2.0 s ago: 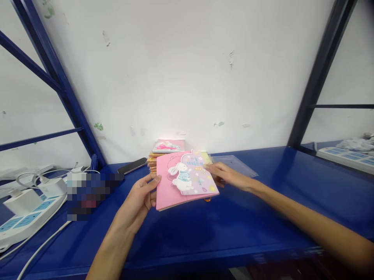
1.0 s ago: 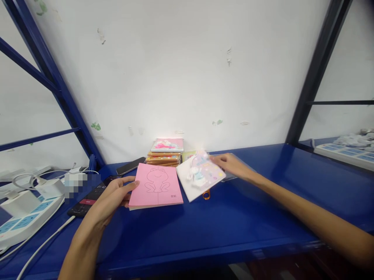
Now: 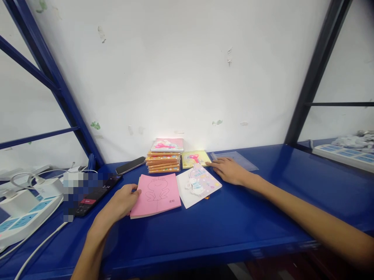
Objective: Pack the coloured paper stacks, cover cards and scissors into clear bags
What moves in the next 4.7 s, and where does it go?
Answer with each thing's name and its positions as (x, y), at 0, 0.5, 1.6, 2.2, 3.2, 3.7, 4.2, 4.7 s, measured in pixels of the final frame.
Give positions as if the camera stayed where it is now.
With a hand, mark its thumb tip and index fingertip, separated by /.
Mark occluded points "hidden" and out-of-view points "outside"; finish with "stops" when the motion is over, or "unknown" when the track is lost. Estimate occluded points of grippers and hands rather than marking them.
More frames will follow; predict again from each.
pink-topped paper stack: (156, 194) (156, 194) (163, 194) (164, 202) stops
yellow-topped paper stack: (195, 159) (206, 161) (213, 154) (193, 183) (191, 170) (186, 175) (178, 174) (175, 173)
yellow rabbit cover card: (198, 159) (208, 161) (215, 154) (207, 182) (200, 169) (195, 173) (186, 172) (183, 171)
pink scissors: (195, 158) (207, 159) (213, 153) (201, 171) (196, 163) (189, 167) (181, 166) (178, 164)
clear plastic bag: (235, 161) (263, 165) (255, 169) stops
clear plastic bag: (196, 159) (206, 161) (213, 154) (200, 182) (192, 170) (193, 174) (217, 163) (221, 160)
left hand: (142, 192)/(143, 192) (142, 191)/(142, 190) (148, 182)/(148, 178) (183, 181)/(166, 165) (166, 180)/(168, 179) (174, 180)/(176, 179) (165, 180)/(168, 174) (162, 180)/(165, 172)
right hand: (215, 169)/(206, 163) (218, 162)/(227, 163) (223, 149)/(234, 150) (211, 159)/(222, 159) (207, 163)/(197, 163) (203, 163)/(196, 165) (220, 148)/(212, 147) (231, 146)/(233, 145)

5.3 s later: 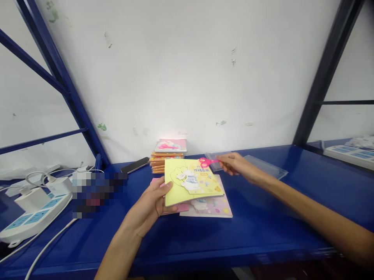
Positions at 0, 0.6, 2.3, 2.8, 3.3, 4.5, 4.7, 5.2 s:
lilac rabbit cover card: (206, 203) (206, 203) (206, 203) (204, 196) (202, 194) (210, 193) stops
yellow-topped paper stack: (191, 180) (191, 179) (125, 200) (126, 202) (126, 202) (137, 199) stops
yellow rabbit cover card: (199, 180) (202, 177) (252, 193) (254, 197) stops
pink scissors: (209, 162) hidden (211, 173) stops
orange scissors: hidden hidden hidden hidden (224, 182) (212, 161) (202, 170) (202, 170)
left hand: (177, 183)/(178, 173) (178, 182)/(178, 173) (112, 200)/(107, 204) (115, 198)/(108, 204) (118, 194)/(109, 189) (126, 193)/(123, 187) (126, 192)/(124, 188) (124, 196)/(123, 191)
right hand: (214, 156)/(223, 169) (213, 159)/(214, 181) (238, 172)/(252, 183) (219, 174)/(222, 185) (218, 188)/(208, 187) (224, 153)/(223, 158) (226, 151)/(224, 162) (240, 144)/(242, 161)

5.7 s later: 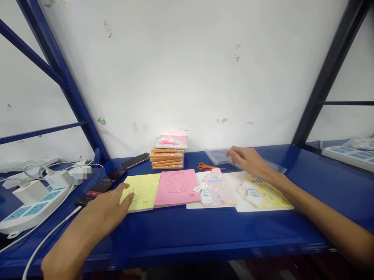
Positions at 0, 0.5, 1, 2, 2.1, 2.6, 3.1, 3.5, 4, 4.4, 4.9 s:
pink-topped paper stack: (176, 187) (176, 187) (179, 186) (186, 188) (187, 188) (189, 190) (188, 190) (190, 190) (197, 189) (200, 188) (200, 187)
lilac rabbit cover card: (210, 189) (211, 190) (214, 188) (210, 187) (209, 186) (204, 188) (203, 188) (201, 189) (208, 188) stops
yellow-topped paper stack: (137, 192) (137, 192) (137, 192) (137, 192) (137, 192) (137, 192) (130, 194) stops
left hand: (131, 190)/(129, 185) (178, 207)/(181, 186) (173, 202)/(177, 184) (174, 186)/(171, 178) (175, 186)/(173, 178) (167, 187)/(170, 187) (152, 194)/(160, 185) (157, 194)/(163, 187) (170, 198)/(180, 182) (179, 195)/(185, 171) (177, 190)/(181, 172)
right hand: (229, 151)/(227, 159) (216, 174)/(208, 165) (218, 161)/(217, 165) (218, 164)/(210, 164) (216, 165)/(209, 165) (213, 168)/(207, 167) (212, 171)/(206, 169) (210, 172)/(205, 168) (210, 174)/(207, 168) (209, 176)/(210, 162) (211, 176)/(208, 158)

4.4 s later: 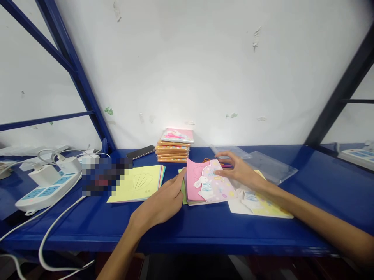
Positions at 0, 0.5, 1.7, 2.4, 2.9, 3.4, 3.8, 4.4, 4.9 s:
pink-topped paper stack: (205, 183) (204, 181) (201, 175) (202, 176) (156, 155) (163, 156) (167, 160) (151, 155) (152, 155)
lilac rabbit cover card: (212, 183) (214, 182) (209, 178) (214, 178) (175, 152) (183, 154) (183, 159) (167, 151) (167, 150)
clear plastic bag: (231, 152) (231, 152) (231, 152) (231, 152) (230, 153) (234, 132) (210, 137) (212, 140) (211, 143)
left hand: (184, 188)/(191, 165) (182, 183)/(186, 165) (197, 167)/(190, 157) (202, 178)/(192, 164) (165, 153)/(150, 143) (170, 158)/(152, 143) (174, 158)/(156, 148) (157, 154)/(142, 146) (156, 152)/(143, 145)
right hand: (215, 172)/(216, 158) (217, 171)/(215, 153) (212, 176)/(210, 152) (213, 177)/(215, 149) (238, 142)/(250, 153) (244, 130)/(245, 141) (231, 151)/(235, 161) (237, 147)/(243, 159) (237, 147)/(241, 158)

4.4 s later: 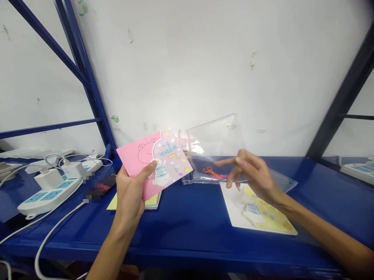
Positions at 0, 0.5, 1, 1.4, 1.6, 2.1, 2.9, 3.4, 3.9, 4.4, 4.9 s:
pink-topped paper stack: (154, 163) (155, 163) (162, 166) (165, 168) (162, 168) (165, 168) (164, 169) (171, 171) (171, 171) (166, 166) (189, 189)
lilac rabbit cover card: (169, 159) (170, 159) (176, 164) (178, 168) (175, 167) (180, 166) (177, 167) (182, 169) (181, 169) (180, 167) (192, 187)
clear plastic bag: (213, 151) (212, 153) (211, 153) (213, 153) (211, 149) (210, 152) (209, 154) (210, 154) (209, 155) (203, 158) (204, 179)
left hand: (160, 163)/(146, 154) (159, 161)/(147, 153) (165, 163)/(152, 154) (166, 165)/(155, 156) (164, 166)/(154, 156) (168, 164)/(154, 153) (167, 164)/(155, 155) (170, 167)/(162, 159) (170, 168)/(163, 161) (169, 166)/(159, 156) (178, 186)/(181, 181)
right hand: (236, 158)/(243, 170) (236, 158)/(241, 170) (230, 156)/(221, 160) (233, 154)/(223, 157) (233, 156)/(222, 158) (227, 158)/(218, 156) (231, 158)/(220, 157) (231, 157)/(219, 154) (229, 159)/(216, 153) (219, 163)/(211, 164) (214, 182)/(214, 157)

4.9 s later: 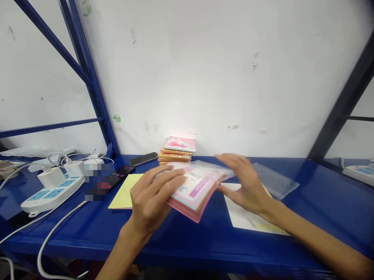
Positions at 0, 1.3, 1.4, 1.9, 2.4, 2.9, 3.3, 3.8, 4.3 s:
lilac rabbit cover card: (193, 187) (189, 191) stops
pink scissors: (219, 177) (219, 177) (219, 177) (224, 178) (236, 151) hidden (194, 156) (193, 159) (192, 162)
orange scissors: (212, 172) (212, 172) (214, 172) (223, 175) (240, 159) (209, 157) (208, 159) hidden hidden
clear plastic bag: (205, 179) (192, 183) stops
left hand: (179, 185)/(183, 180) (179, 166)/(176, 159) (178, 166)/(177, 161) (181, 166)/(178, 161) (182, 168)/(179, 161) (184, 170)/(180, 161) stops
right hand: (215, 182)/(215, 157) (224, 166)/(221, 168) (221, 175)/(222, 175) (223, 175)/(228, 179) (237, 156)/(235, 162) (197, 164)/(200, 162) (189, 167)/(194, 165) (192, 167)/(194, 161) (193, 162)/(194, 163)

